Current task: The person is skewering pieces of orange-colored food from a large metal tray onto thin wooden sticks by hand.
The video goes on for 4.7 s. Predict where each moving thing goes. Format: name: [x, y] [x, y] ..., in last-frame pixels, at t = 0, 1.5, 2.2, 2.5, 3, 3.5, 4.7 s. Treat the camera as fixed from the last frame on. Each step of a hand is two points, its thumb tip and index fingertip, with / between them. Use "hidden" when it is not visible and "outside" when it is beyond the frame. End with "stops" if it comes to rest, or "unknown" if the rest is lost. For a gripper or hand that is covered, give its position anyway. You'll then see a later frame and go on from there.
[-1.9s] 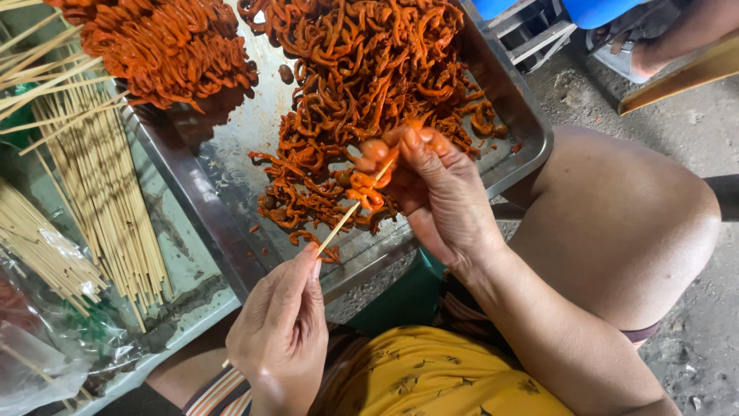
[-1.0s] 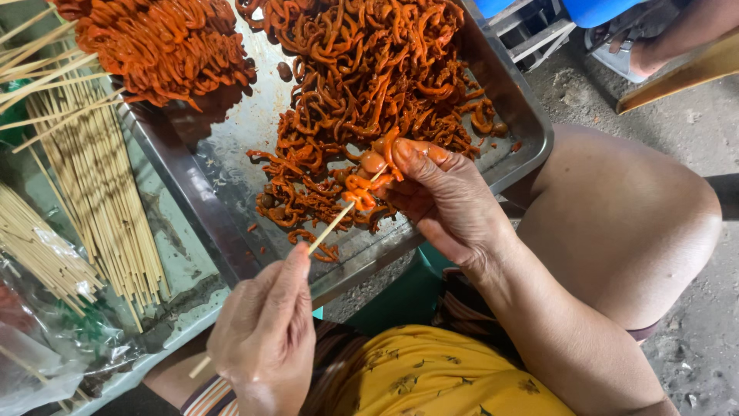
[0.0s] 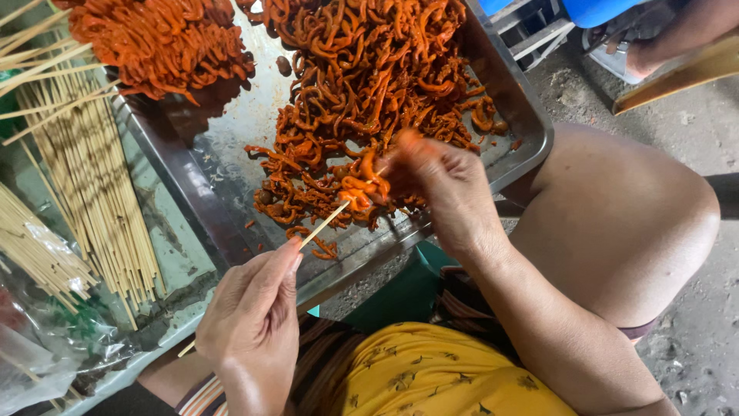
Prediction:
orange marinated intestine strand: [364, 190] [364, 188] [370, 183] [366, 180] [364, 181] [374, 183] [369, 175]
left hand: [294, 256]/[289, 238] [300, 259]/[291, 242] [308, 257]/[301, 242] [305, 257]/[298, 240] [304, 255]/[295, 241] [308, 258]/[303, 243] [302, 253]/[295, 238]
right hand: [401, 151]/[390, 162] [396, 167]/[385, 155] [404, 144]/[387, 140] [402, 152]/[390, 130] [406, 163]/[396, 144] [405, 159]/[407, 139] [415, 151]/[400, 141]

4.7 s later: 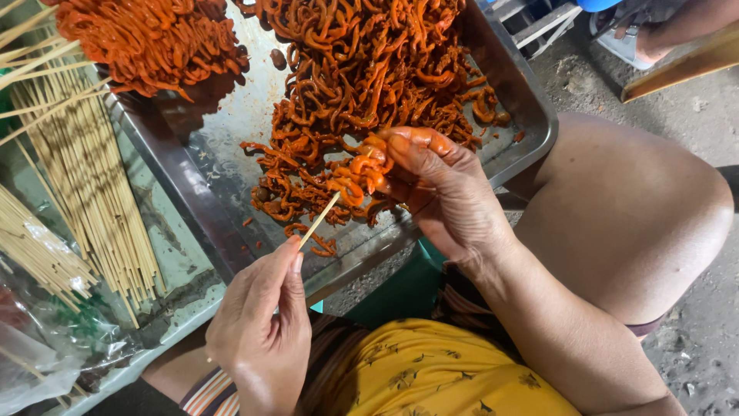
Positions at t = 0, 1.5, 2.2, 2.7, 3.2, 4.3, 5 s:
thin wooden skewer: [319, 220] [324, 232] [318, 249] [323, 251] [327, 250] stops
orange marinated intestine strand: [361, 173] [356, 199] [358, 211] [359, 211] [361, 211] [358, 201] [354, 203]
left hand: [296, 254]/[287, 239] [297, 267]/[293, 251] [288, 290]/[282, 273] [296, 290]/[292, 273] [301, 295]/[296, 271] [309, 282]/[302, 264] [307, 285]/[300, 266]
right hand: [408, 148]/[392, 138] [388, 186]/[376, 170] [393, 169]/[375, 168] [398, 175]/[379, 167] [397, 185]/[375, 170] [401, 160]/[383, 155] [402, 172]/[382, 164]

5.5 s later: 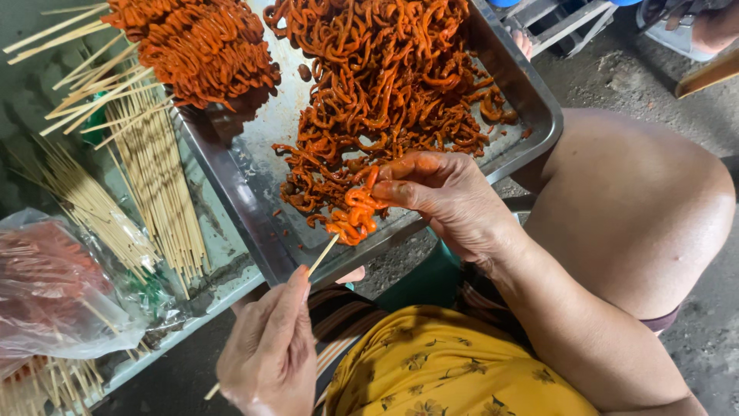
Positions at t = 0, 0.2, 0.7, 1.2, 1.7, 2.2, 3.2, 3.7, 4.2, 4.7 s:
thin wooden skewer: [326, 250] [326, 250] [322, 252] [326, 253] [323, 249] [322, 251] [336, 241] [348, 223] [345, 225] [289, 214]
orange marinated intestine strand: [356, 215] [357, 216] [351, 217] [357, 218] [353, 214] [355, 217] [365, 195] [347, 223] [347, 217] [285, 214]
left hand: [307, 292]/[297, 271] [311, 293]/[298, 273] [303, 287]/[292, 272] [305, 289]/[296, 273] [304, 283]/[293, 270] [300, 288]/[290, 272] [311, 284]/[306, 268] [327, 267]/[319, 250] [323, 269]/[316, 255] [278, 266]/[292, 254]
right hand: [393, 192]/[386, 178] [396, 192]/[386, 179] [386, 189]/[370, 165] [392, 177]/[390, 166] [390, 184]/[382, 173] [386, 194]/[383, 179] [393, 165]/[372, 160] [366, 203]/[348, 196] [349, 236]/[342, 211] [429, 166]/[424, 144]

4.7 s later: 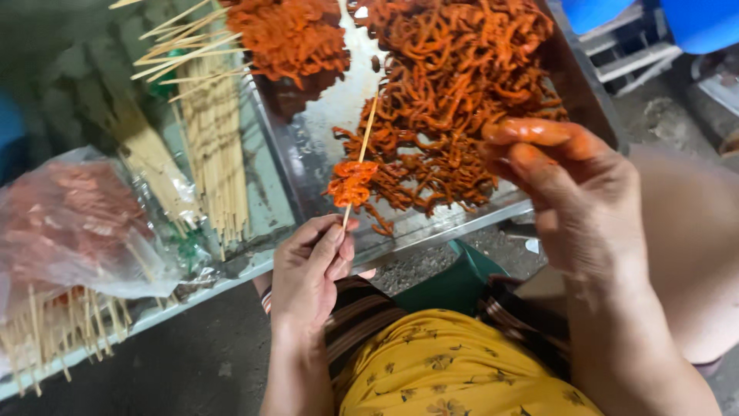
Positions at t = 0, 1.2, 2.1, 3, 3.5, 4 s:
thin wooden skewer: [356, 185] [367, 123] [314, 111] [327, 112] [334, 123] [355, 140]
orange marinated intestine strand: [352, 184] [366, 126] [314, 112] [325, 114] [334, 122] [354, 141]
orange marinated intestine strand: hidden hidden hidden hidden [429, 124] [445, 125]
left hand: [337, 232]/[351, 224] [336, 174]/[337, 159] [293, 166]/[289, 147] [302, 164]/[300, 147] [307, 173]/[305, 154] [321, 184]/[317, 169]
right hand: [523, 156]/[521, 134] [461, 144]/[461, 138] [381, 249]/[391, 240] [442, 168]/[453, 159] [436, 127]/[424, 115] [452, 104]/[435, 73]

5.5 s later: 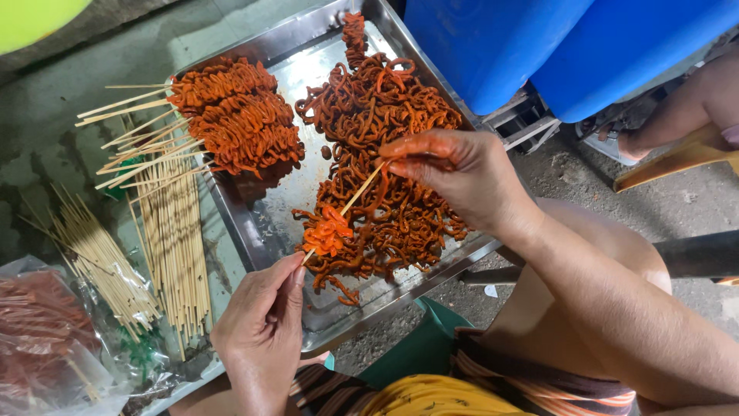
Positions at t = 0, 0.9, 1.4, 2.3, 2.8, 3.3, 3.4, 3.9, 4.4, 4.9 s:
orange marinated intestine strand: [390, 173] [396, 187] [405, 182] [397, 184] [396, 187] [374, 179] [369, 182] [390, 170] stops
right hand: [400, 172]/[390, 149] [405, 164]/[387, 148] [408, 154]/[393, 142] [402, 164]/[393, 152] [405, 169]/[395, 161] [385, 209]/[369, 185] [378, 222]/[368, 203] [420, 148]/[411, 138] [416, 154]/[409, 137] [415, 152]/[392, 141]

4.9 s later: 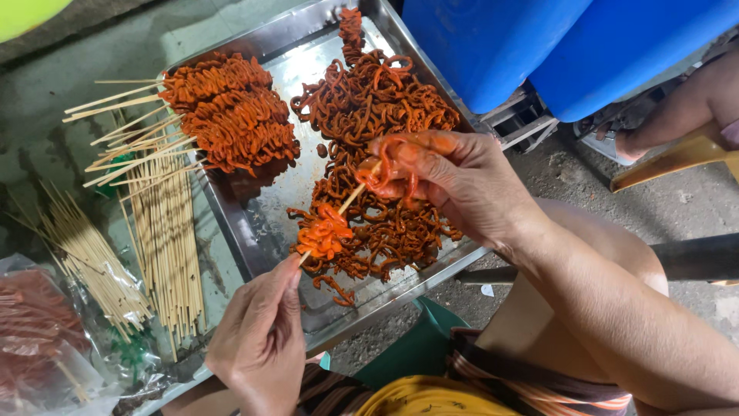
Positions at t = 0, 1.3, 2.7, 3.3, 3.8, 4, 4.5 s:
orange marinated intestine strand: [387, 173] [380, 174] [366, 181] [381, 182] [386, 171] [386, 172] [379, 178]
right hand: [412, 155]/[389, 143] [410, 155]/[397, 136] [383, 214]/[363, 163] [429, 144]/[415, 128] [417, 153]/[409, 133] [418, 152]/[409, 132] [408, 164]/[395, 148]

